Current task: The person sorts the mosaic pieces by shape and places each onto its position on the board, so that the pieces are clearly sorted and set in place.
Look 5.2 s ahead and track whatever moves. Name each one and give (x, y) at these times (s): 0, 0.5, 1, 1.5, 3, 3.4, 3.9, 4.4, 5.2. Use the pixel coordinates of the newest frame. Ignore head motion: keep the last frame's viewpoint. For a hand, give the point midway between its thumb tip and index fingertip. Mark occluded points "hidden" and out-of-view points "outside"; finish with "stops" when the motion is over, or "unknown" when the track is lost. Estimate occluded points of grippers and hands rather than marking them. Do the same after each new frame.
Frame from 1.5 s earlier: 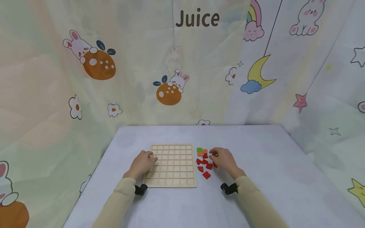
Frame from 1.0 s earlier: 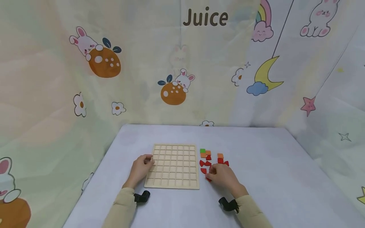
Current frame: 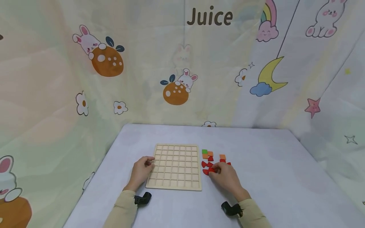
red square tile: (212, 170) (210, 166) (204, 162) (198, 159) stops
red square tile: (215, 169) (215, 169) (215, 169) (215, 169) (215, 169) (215, 169) (214, 169) (214, 168) (206, 162)
right hand: (212, 172) (209, 168) (205, 164) (198, 161) (209, 156) (213, 161) (218, 171) (216, 172) (208, 164)

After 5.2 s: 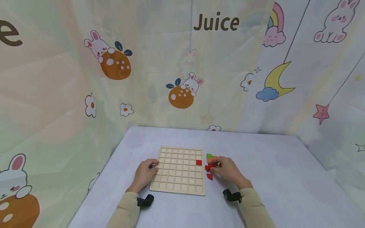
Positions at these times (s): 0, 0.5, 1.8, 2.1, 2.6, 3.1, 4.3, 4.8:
red square tile: (210, 166) (201, 162) (193, 162) stops
right hand: (212, 168) (202, 164) (194, 163) (193, 164) (200, 160) (213, 160) (232, 161) (231, 162)

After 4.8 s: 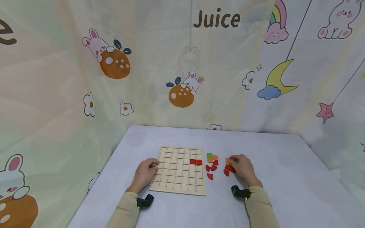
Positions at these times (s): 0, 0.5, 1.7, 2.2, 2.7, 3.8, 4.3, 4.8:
orange square tile: (228, 160) (226, 158) (197, 157) (189, 159) (186, 161) stops
right hand: (232, 162) (229, 160) (199, 159) (191, 160) (188, 162) (206, 157) (212, 160) (213, 162)

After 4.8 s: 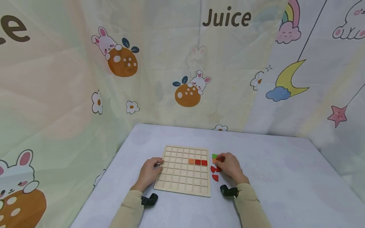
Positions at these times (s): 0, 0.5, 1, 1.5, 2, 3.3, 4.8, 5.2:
orange square tile: (214, 161) (214, 161) (213, 159) (204, 159) (192, 160) (185, 160) stops
right hand: (218, 163) (217, 163) (215, 161) (206, 161) (192, 161) (185, 162) (201, 158) (220, 159)

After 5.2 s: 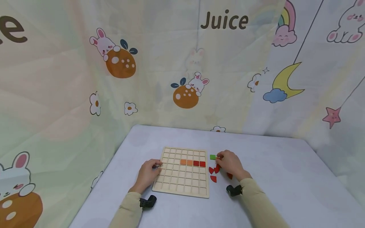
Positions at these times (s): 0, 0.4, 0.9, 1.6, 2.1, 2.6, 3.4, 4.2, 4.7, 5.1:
orange square tile: (218, 160) (219, 160) (218, 159) (213, 156) (197, 155) (185, 158) (177, 161) stops
right hand: (218, 160) (224, 162) (221, 161) (215, 158) (198, 157) (186, 159) (178, 162) (182, 160) (201, 156) (214, 157)

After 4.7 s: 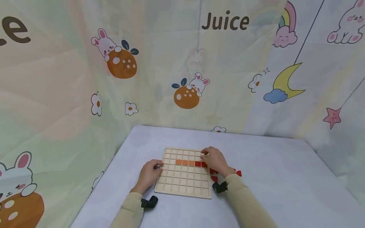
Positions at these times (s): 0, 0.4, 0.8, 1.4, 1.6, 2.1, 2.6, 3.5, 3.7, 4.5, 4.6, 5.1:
green square tile: (213, 157) (213, 157) (214, 157) (213, 157) (213, 157) (208, 154) (196, 157) (180, 160) (177, 161) (172, 161) stops
right hand: (202, 156) (215, 157) (216, 159) (216, 159) (216, 159) (210, 156) (198, 159) (181, 163) (178, 163) (174, 162) stops

